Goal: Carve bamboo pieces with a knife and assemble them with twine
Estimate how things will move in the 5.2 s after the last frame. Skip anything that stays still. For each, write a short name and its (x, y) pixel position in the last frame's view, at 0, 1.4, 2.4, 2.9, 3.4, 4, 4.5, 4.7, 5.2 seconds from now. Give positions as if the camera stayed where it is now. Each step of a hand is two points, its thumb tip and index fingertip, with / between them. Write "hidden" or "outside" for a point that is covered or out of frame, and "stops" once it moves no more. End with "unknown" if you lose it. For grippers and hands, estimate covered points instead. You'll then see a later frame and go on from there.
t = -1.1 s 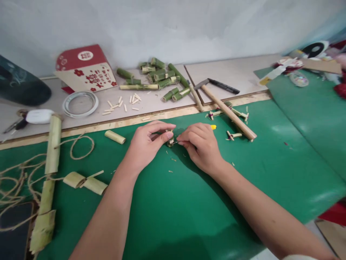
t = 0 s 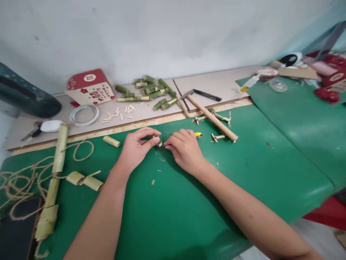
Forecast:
yellow utility knife: (181, 141) (178, 138) (178, 140) (177, 139) (174, 140) (175, 136) (178, 141) stops

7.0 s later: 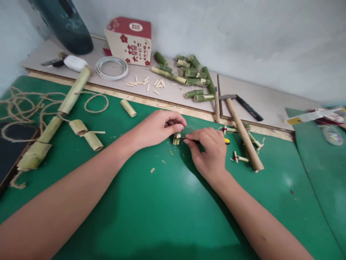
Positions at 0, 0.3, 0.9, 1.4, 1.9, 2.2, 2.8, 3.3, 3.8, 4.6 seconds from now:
yellow utility knife: (203, 139) (203, 139) (202, 145) (203, 145) (202, 144) (202, 144) (203, 149) (204, 146) (203, 153) (200, 145)
right hand: (187, 136)/(186, 139) (185, 135)/(185, 139) (185, 141)/(183, 142) (185, 139)/(184, 140) (186, 140)/(183, 139) (186, 138)/(182, 139) (184, 143)/(180, 147) (186, 138)/(181, 139) (182, 146)/(179, 149) (183, 139)/(181, 141)

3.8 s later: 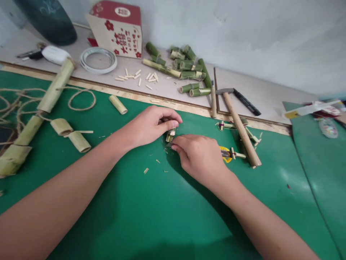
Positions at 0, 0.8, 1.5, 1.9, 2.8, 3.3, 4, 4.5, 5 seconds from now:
yellow utility knife: (199, 150) (196, 142) stops
right hand: (178, 144)/(174, 147) (178, 136)/(177, 139) (178, 135)/(180, 142) (178, 139)/(183, 149) (179, 135)/(181, 143) (179, 135)/(181, 142) (175, 142)/(182, 152) (180, 135)/(183, 144) (179, 136)/(181, 143)

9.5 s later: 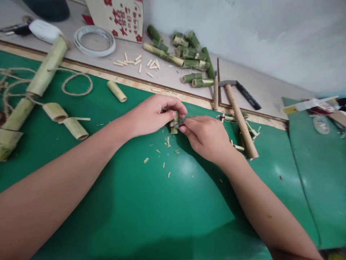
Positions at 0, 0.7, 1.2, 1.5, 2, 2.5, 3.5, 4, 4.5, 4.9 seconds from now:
left hand: (180, 115)/(185, 116) (178, 114)/(185, 117) (179, 114)/(186, 117) (181, 114)/(186, 116) (179, 113)/(185, 117) (180, 114)/(185, 118) (183, 115)/(185, 118) (184, 115)/(182, 118) (185, 115)/(181, 120) (187, 117)/(179, 120)
right hand: (181, 126)/(183, 133) (178, 129)/(182, 136) (180, 131)/(186, 141) (182, 127)/(187, 136) (180, 129)/(184, 138) (178, 131)/(184, 139) (183, 128)/(187, 136) (180, 132)/(184, 139) (184, 127)/(188, 136) (182, 130)/(185, 138)

